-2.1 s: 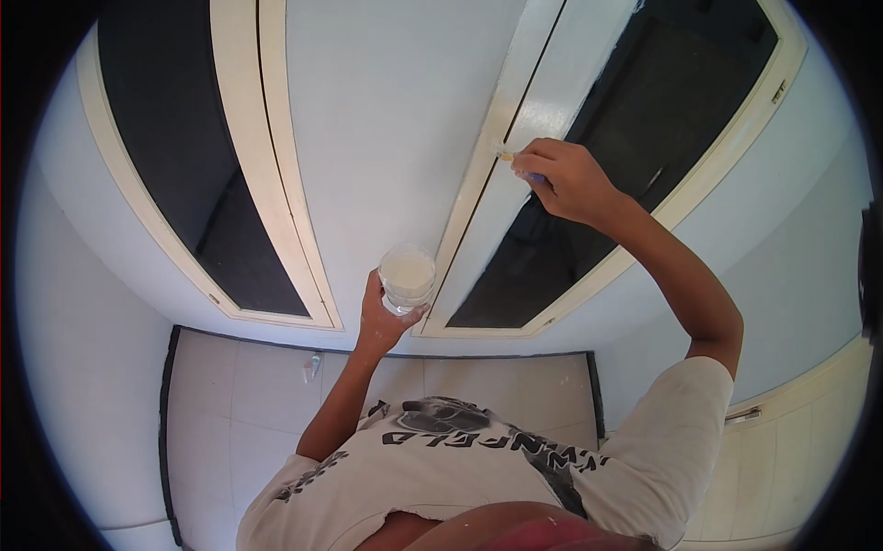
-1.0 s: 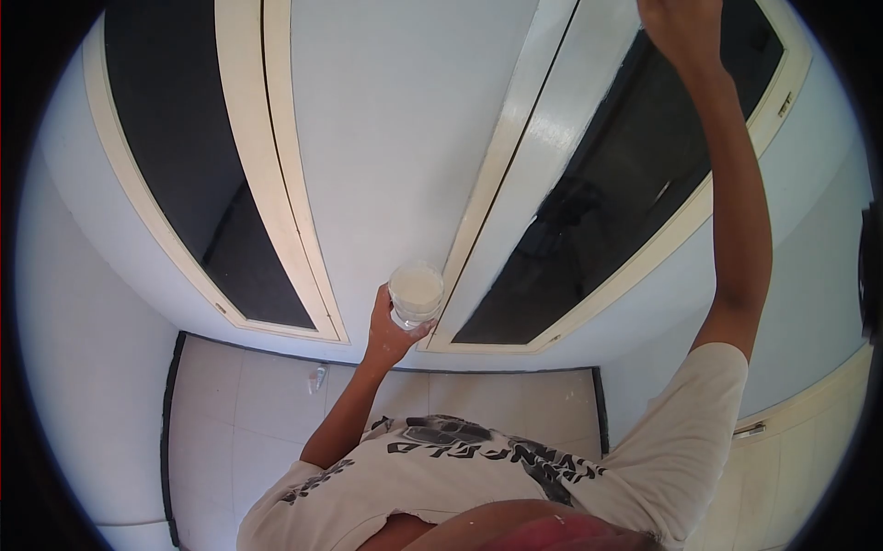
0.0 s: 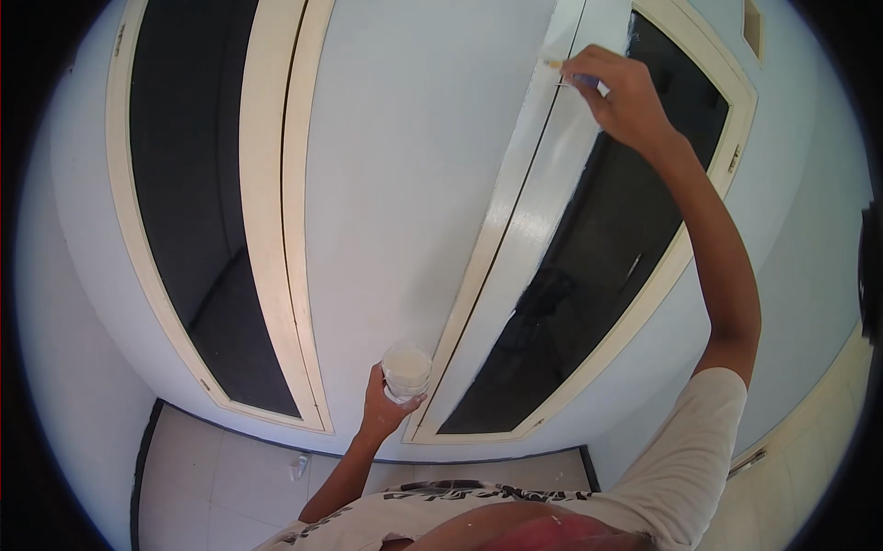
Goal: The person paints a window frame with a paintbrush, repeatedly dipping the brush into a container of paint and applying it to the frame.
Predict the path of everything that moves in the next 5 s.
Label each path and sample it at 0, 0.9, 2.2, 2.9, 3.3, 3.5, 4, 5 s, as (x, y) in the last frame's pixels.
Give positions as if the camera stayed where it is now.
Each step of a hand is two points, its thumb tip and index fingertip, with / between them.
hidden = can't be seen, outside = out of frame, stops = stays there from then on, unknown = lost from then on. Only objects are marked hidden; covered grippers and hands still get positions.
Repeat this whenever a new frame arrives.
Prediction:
paintbrush with blue-tipped handle: (568, 72) hidden (601, 55) (555, 158) (544, 171) (536, 182) (520, 202) (509, 233)
right hand: (576, 75)/(568, 69) outside (610, 40)/(607, 35) (563, 153)/(561, 146) outside outside (528, 196)/(523, 188) (513, 247)/(511, 243)

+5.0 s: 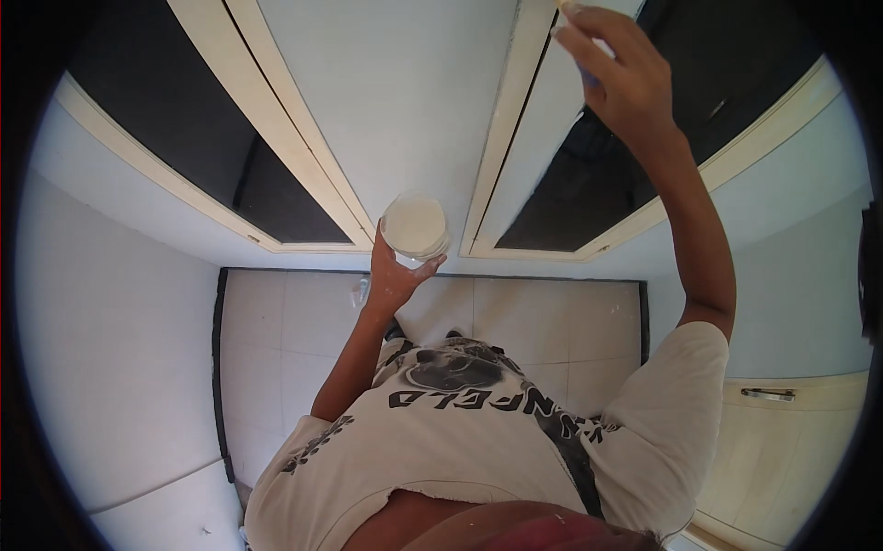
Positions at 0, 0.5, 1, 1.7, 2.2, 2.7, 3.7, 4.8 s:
clear plastic container of white paint: (415, 230) (411, 238) (416, 237) (406, 250) (395, 257) (389, 264) (404, 264) (395, 264)
paintbrush with blue-tipped handle: (571, 19) (549, 233) (577, 260) (547, 264) (568, 236) (534, 254) (615, 202) (566, 202)
left hand: (441, 259)/(407, 214) (433, 268)/(405, 224) (429, 271)/(415, 222) (416, 286)/(412, 245) (405, 291)/(400, 249) (394, 296)/(395, 250) (412, 297)/(408, 253) (408, 302)/(400, 253)
right hand: (580, 43)/(574, 37) (549, 237)/(555, 230) (577, 265)/(589, 265) (553, 267)/(556, 267) (571, 248)/(571, 248) (538, 253)/(539, 254) (620, 214)/(620, 212) (573, 210)/(573, 211)

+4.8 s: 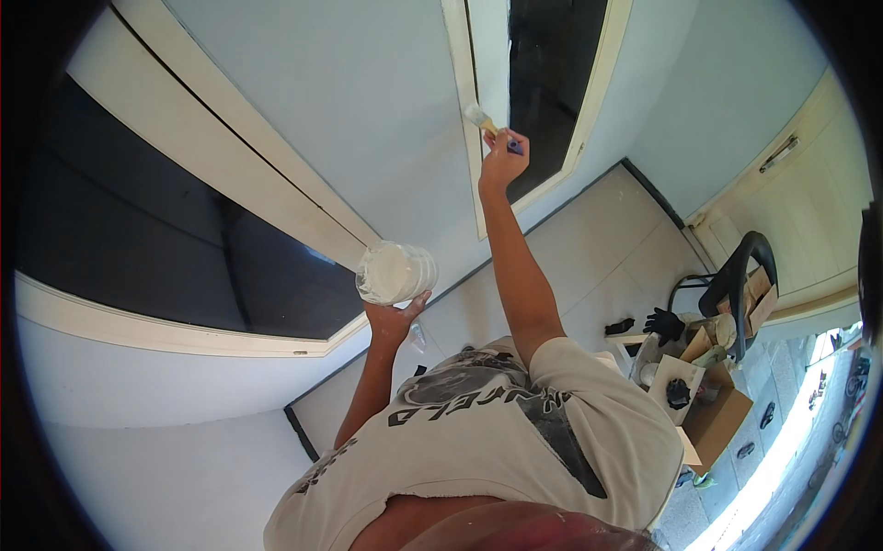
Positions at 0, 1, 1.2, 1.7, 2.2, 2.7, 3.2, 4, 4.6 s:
clear plastic container of white paint: (396, 274) (424, 262) (447, 246) (482, 243) (501, 247) (484, 254) (491, 243) (487, 230) (463, 199)
paintbrush with blue-tipped handle: (493, 129) (532, 178) (555, 168) (585, 137) (523, 220) (492, 253) (498, 237) (535, 185) (497, 29)
left hand: (427, 296)/(394, 264) (457, 281)/(414, 244) (478, 265)/(433, 230) (506, 262)/(463, 230) (516, 270)/(469, 223) (511, 268)/(461, 230) (504, 268)/(462, 224) (507, 253)/(463, 217) (491, 220)/(443, 187)
right hand: (503, 131)/(504, 131) (544, 170)/(543, 170) (571, 165)/(570, 165) (612, 126)/(608, 119) (523, 224)/(519, 209) (497, 257)/(489, 244) (499, 243)/(495, 228) (548, 168)/(548, 165) (516, 21)/(517, 17)

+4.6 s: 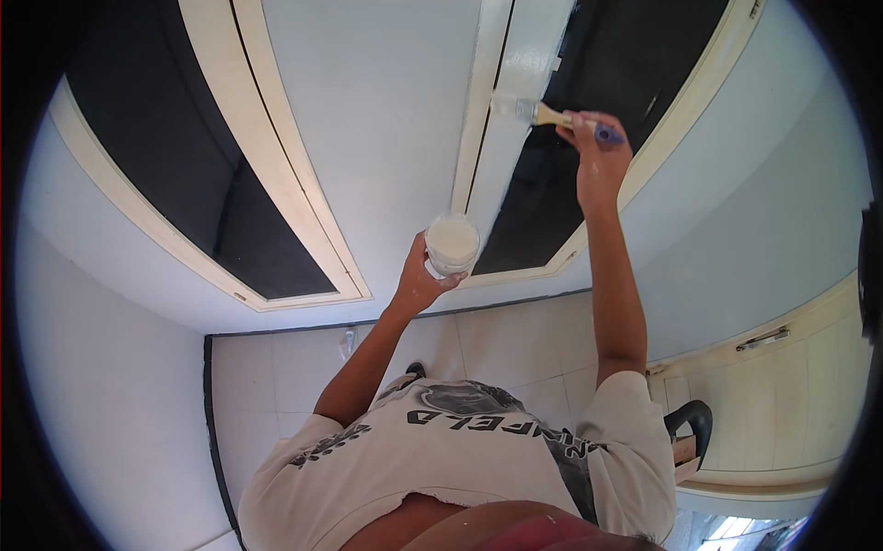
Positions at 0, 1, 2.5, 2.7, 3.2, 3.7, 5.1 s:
clear plastic container of white paint: (451, 247) (419, 210) (418, 210) stops
paintbrush with blue-tipped handle: (555, 118) (504, 89) (559, 6) (511, 84) (527, 49) (567, 16) (499, 84)
left hand: (464, 277)/(441, 227) (433, 235)/(413, 199) stops
right hand: (574, 119)/(576, 116) (508, 103)/(507, 96) (548, 13)/(549, 4) (517, 93)/(516, 86) (530, 65)/(533, 58) (553, 19)/(559, 13) (503, 102)/(502, 96)

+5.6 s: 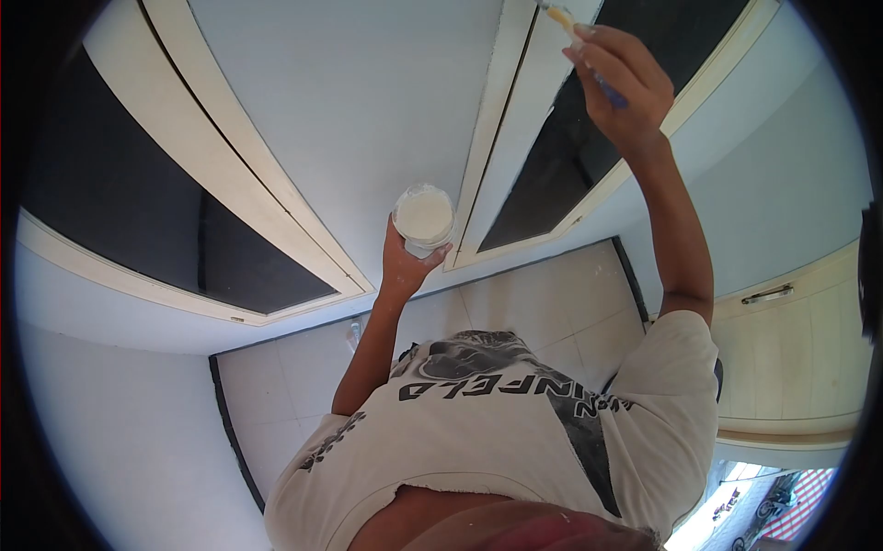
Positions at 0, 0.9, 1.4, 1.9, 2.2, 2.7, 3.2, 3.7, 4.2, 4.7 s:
clear plastic container of white paint: (424, 219) (435, 234) (430, 235) (424, 228) (426, 231) (425, 231) (428, 236) (419, 232) (431, 194) (427, 175)
paintbrush with blue-tipped handle: (574, 32) (445, 231) (430, 235) (466, 204) (461, 227) (458, 231) (460, 230) (461, 206) (487, 135) (500, 109)
left hand: (449, 247)/(416, 207) (442, 259)/(415, 200) (439, 261)/(409, 204) (432, 258)/(402, 206) (439, 258)/(406, 208) (438, 259)/(408, 210) (441, 263)/(413, 215) (439, 258)/(402, 218) (461, 223)/(411, 183) (459, 207)/(401, 160)
right hand: (564, 59)/(573, 57) (449, 236)/(447, 226) (436, 242)/(433, 233) (471, 197)/(475, 192) (461, 229)/(466, 219) (463, 239)/(465, 226) (461, 240)/(465, 228) (464, 203)/(469, 198) (503, 117)/(502, 125) (528, 87)/(519, 93)

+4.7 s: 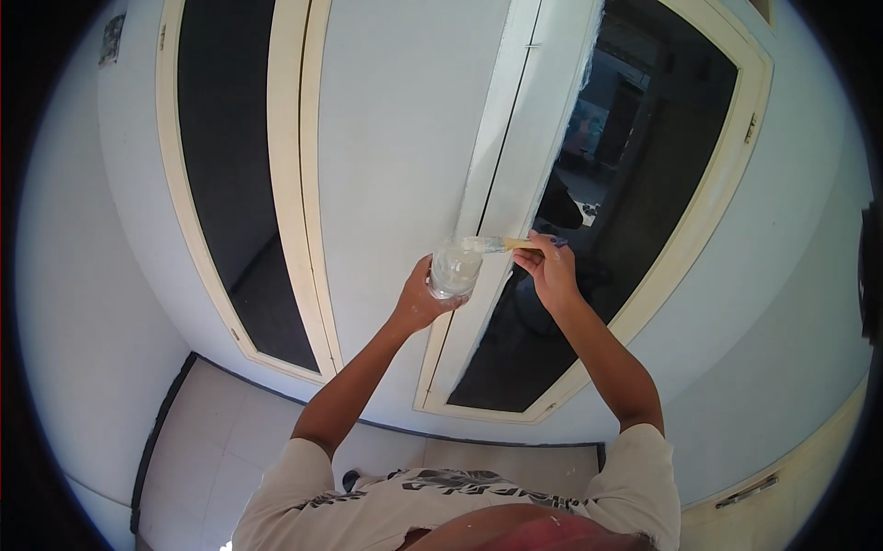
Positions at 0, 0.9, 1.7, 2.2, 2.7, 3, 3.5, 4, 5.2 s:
clear plastic container of white paint: (454, 273) (454, 225) (449, 230) (452, 232) (455, 234) (453, 236) (452, 236) (454, 239) (453, 244)
paintbrush with blue-tipped handle: (515, 244) outside outside outside outside outside outside outside outside
left hand: (465, 301)/(442, 259) (462, 253)/(453, 214) (460, 264)/(446, 221) (464, 263)/(448, 222) (466, 266)/(450, 225) (467, 267)/(450, 228) (467, 268)/(450, 230) (467, 269)/(450, 233) (467, 273)/(450, 238)
right hand: (536, 233)/(530, 237) outside outside outside outside outside outside outside outside

